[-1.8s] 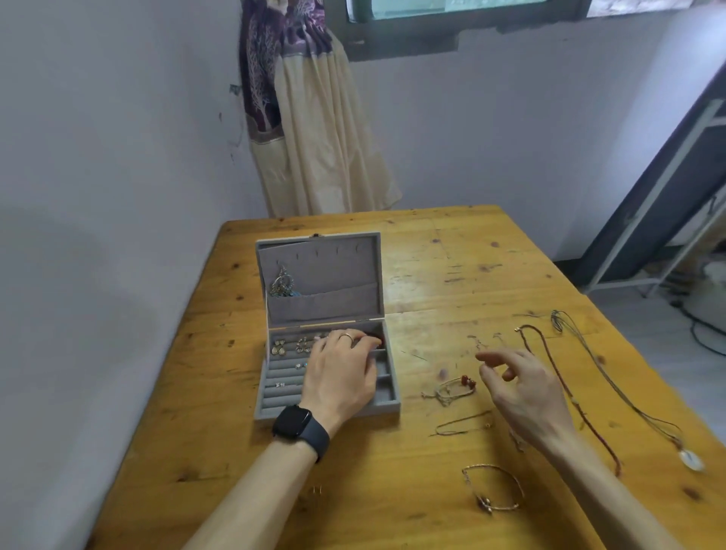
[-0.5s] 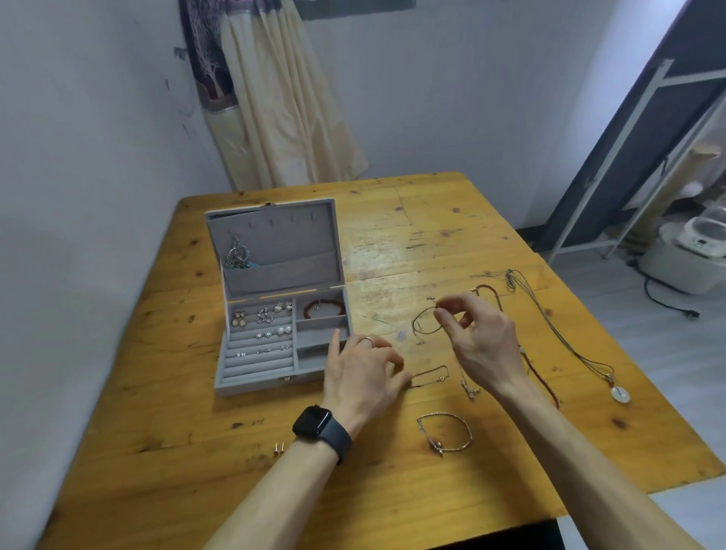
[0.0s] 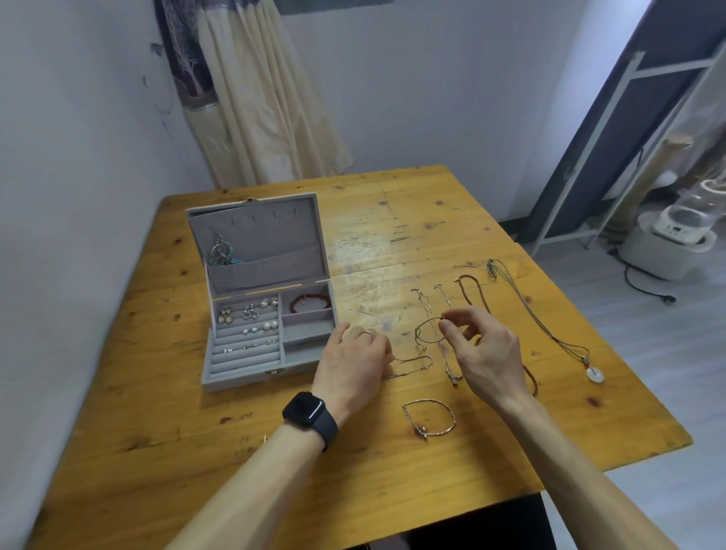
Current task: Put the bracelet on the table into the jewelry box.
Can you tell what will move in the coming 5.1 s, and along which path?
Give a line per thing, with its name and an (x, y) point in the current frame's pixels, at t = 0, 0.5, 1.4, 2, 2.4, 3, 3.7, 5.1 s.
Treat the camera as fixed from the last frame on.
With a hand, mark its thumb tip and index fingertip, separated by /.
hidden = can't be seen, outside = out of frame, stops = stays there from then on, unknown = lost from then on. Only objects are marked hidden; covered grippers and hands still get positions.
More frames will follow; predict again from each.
cord bracelet with red bead: (431, 331) (387, 326) (366, 329) (366, 329) (368, 327) (363, 312) (298, 297) (307, 302)
thin chain bracelet: (408, 366) (335, 308) (310, 328) stops
left hand: (393, 349)/(387, 347) (319, 289)/(319, 292) (291, 308)/(285, 312) (318, 318)/(318, 314) (330, 312)/(335, 309) (293, 319)/(300, 316) (282, 338)/(286, 330) (289, 319)/(290, 312)
right hand: (443, 321)/(441, 315) (402, 314)/(403, 312) (380, 316)/(382, 317) (382, 315)/(384, 317) (384, 314)/(385, 315) (376, 301)/(376, 300) (309, 284)/(315, 286) (326, 307)/(322, 299)

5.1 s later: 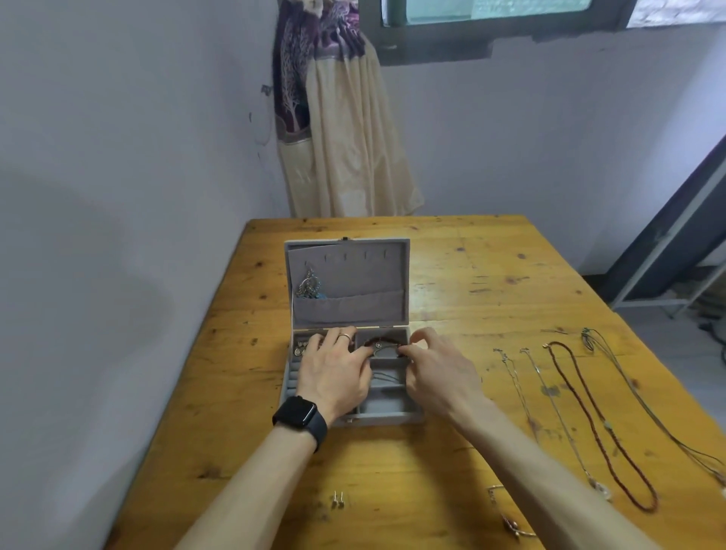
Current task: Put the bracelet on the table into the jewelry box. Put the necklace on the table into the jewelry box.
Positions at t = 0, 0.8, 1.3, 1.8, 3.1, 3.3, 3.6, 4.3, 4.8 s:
dark cord necklace with white pendant: (645, 404) (645, 404) (645, 404) (616, 356) (510, 319) (434, 321) (360, 290) (319, 265) (301, 258)
left hand: (366, 364)/(365, 355) (369, 359)/(373, 339) (490, 398)/(495, 367) (507, 381)/(494, 355) (520, 254)/(514, 267) (427, 231)/(426, 237) (332, 206)/(336, 210) (258, 211)/(267, 216) (254, 197)/(261, 199)
right hand: (407, 358)/(400, 347) (427, 366)/(413, 341) (589, 418)/(581, 390) (613, 356)/(631, 352) (516, 264)/(514, 260) (433, 256)/(435, 244) (360, 317)/(357, 307) (365, 297)/(370, 302) (339, 280)/(341, 279)

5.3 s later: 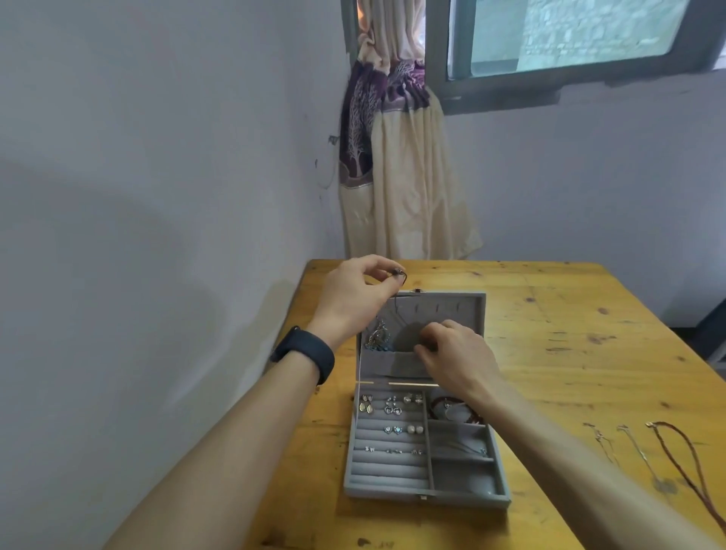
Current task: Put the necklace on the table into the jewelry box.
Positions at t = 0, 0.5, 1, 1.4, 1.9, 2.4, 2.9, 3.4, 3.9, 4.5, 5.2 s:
dark cord necklace with white pendant: (402, 313) (412, 302) (413, 299) (404, 318) (409, 314) (403, 316) (401, 321) (408, 324) stops
red beaded necklace: (692, 474) (692, 474) (692, 474) (692, 474) (692, 474) (692, 474) (692, 474) (692, 474) (692, 474) (692, 474) (681, 459)
left hand: (401, 271)/(403, 270) (404, 267)/(407, 265) (406, 278)/(410, 274) (391, 301)/(396, 299) (399, 297)/(400, 292) (389, 300)/(383, 304) (395, 311)/(394, 305) (391, 318)/(387, 276) (396, 312)/(389, 283) (550, 396)/(552, 356) (654, 453)/(656, 425)
right hand: (417, 343)/(422, 336) (414, 311)/(414, 315) (400, 307)/(397, 314) (412, 338)/(416, 343) (413, 315)/(415, 316) (412, 303)/(411, 318) (410, 331)/(416, 337) (415, 345)/(428, 338) (426, 357)/(426, 346) (646, 466)/(642, 446) (690, 477)/(699, 468)

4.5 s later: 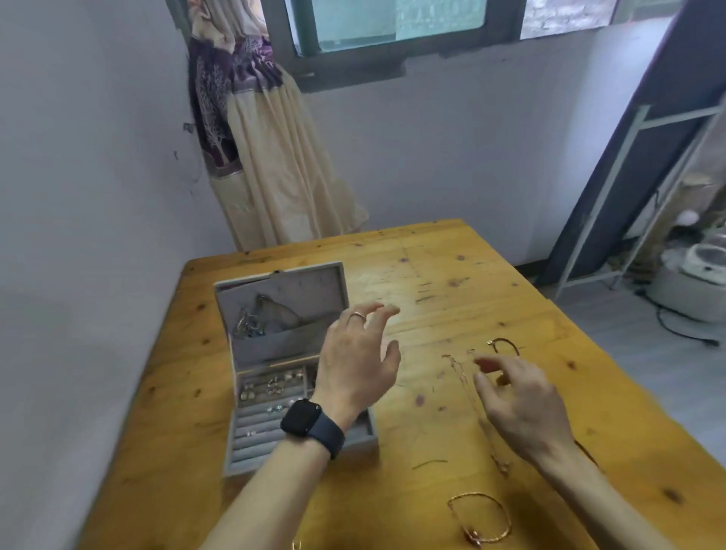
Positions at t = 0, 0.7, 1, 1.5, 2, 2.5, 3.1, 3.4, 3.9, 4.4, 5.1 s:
red beaded necklace: (507, 349) (520, 363) (564, 426) (460, 341) (325, 338) (313, 289) (296, 278) (302, 296) (287, 306) (286, 308) (290, 311)
left hand: (396, 340)/(395, 306) (489, 365)/(491, 342) (523, 368)/(520, 361) (381, 294)/(387, 298) (253, 337)/(257, 339) (288, 302)/(289, 299) (281, 310)/(283, 312) (285, 313)/(281, 315) (286, 301)/(250, 258) (278, 290)/(259, 267) (288, 309)/(268, 273)
right hand: (475, 377)/(472, 362) (516, 376)/(524, 368) (531, 360)/(531, 369) (506, 339)/(500, 351) (392, 300)/(390, 307) (332, 216)/(327, 220) (297, 203)/(295, 204) (290, 247)/(287, 248) (285, 286)/(280, 286) (286, 277)/(288, 277) (337, 323)/(331, 311)

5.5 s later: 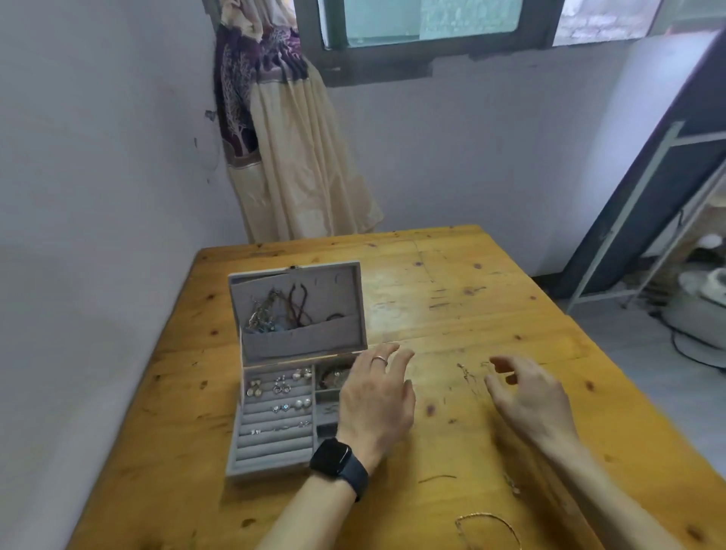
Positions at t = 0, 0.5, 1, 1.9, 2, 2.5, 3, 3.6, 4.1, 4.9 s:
silver chain necklace with oval pendant: (521, 422) (529, 429) (537, 438) (551, 412) (530, 386) (400, 319) (347, 283) (337, 280) (310, 263) (320, 293)
silver chain necklace with small charm: (485, 422) (485, 422) (485, 422) (477, 387) (462, 372) hidden hidden hidden hidden hidden
left hand: (412, 388)/(412, 356) (432, 386)/(418, 357) (463, 369)/(447, 356) (461, 328)/(468, 326) (459, 324)/(476, 323) (407, 335)/(409, 344) (326, 306)/(324, 305) (323, 295)/(322, 293) (310, 318)/(320, 317) (327, 284)/(324, 287)
right hand: (486, 375)/(489, 361) (488, 361)/(495, 367) (532, 357)/(523, 345) (534, 333)/(531, 322) (519, 318)/(515, 308) (421, 230)/(417, 222) (384, 226)/(385, 220) (341, 229)/(340, 224) (314, 201)/(313, 195) (324, 275)/(326, 268)

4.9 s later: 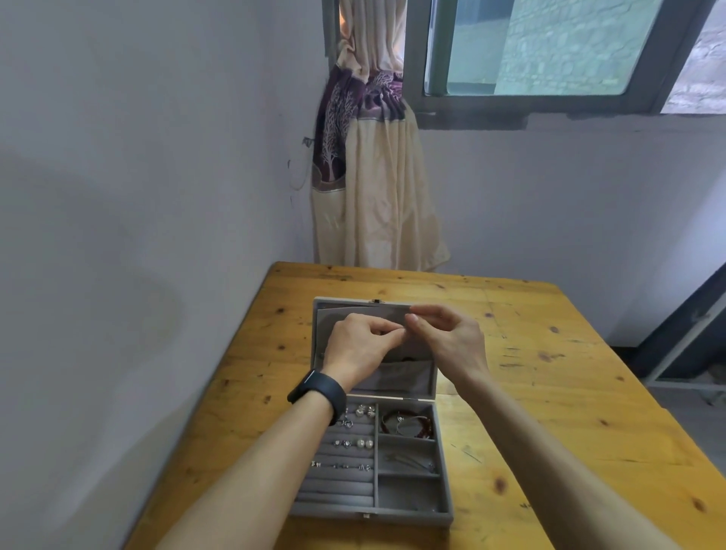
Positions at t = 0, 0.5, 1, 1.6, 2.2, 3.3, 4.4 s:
silver chain necklace with small charm: hidden hidden hidden hidden hidden (434, 313) (451, 343)
left hand: (410, 326)/(404, 328) (392, 319)/(393, 322) (394, 303)/(391, 308) (390, 301)/(381, 309) (392, 313)/(383, 320) (434, 285)/(433, 281) (440, 289)/(446, 300)
right hand: (408, 316)/(411, 309) (414, 322)/(416, 315) (420, 325)/(411, 322) (422, 331)/(413, 317) (420, 358)/(411, 347) (434, 301)/(427, 310) (447, 359)/(444, 374)

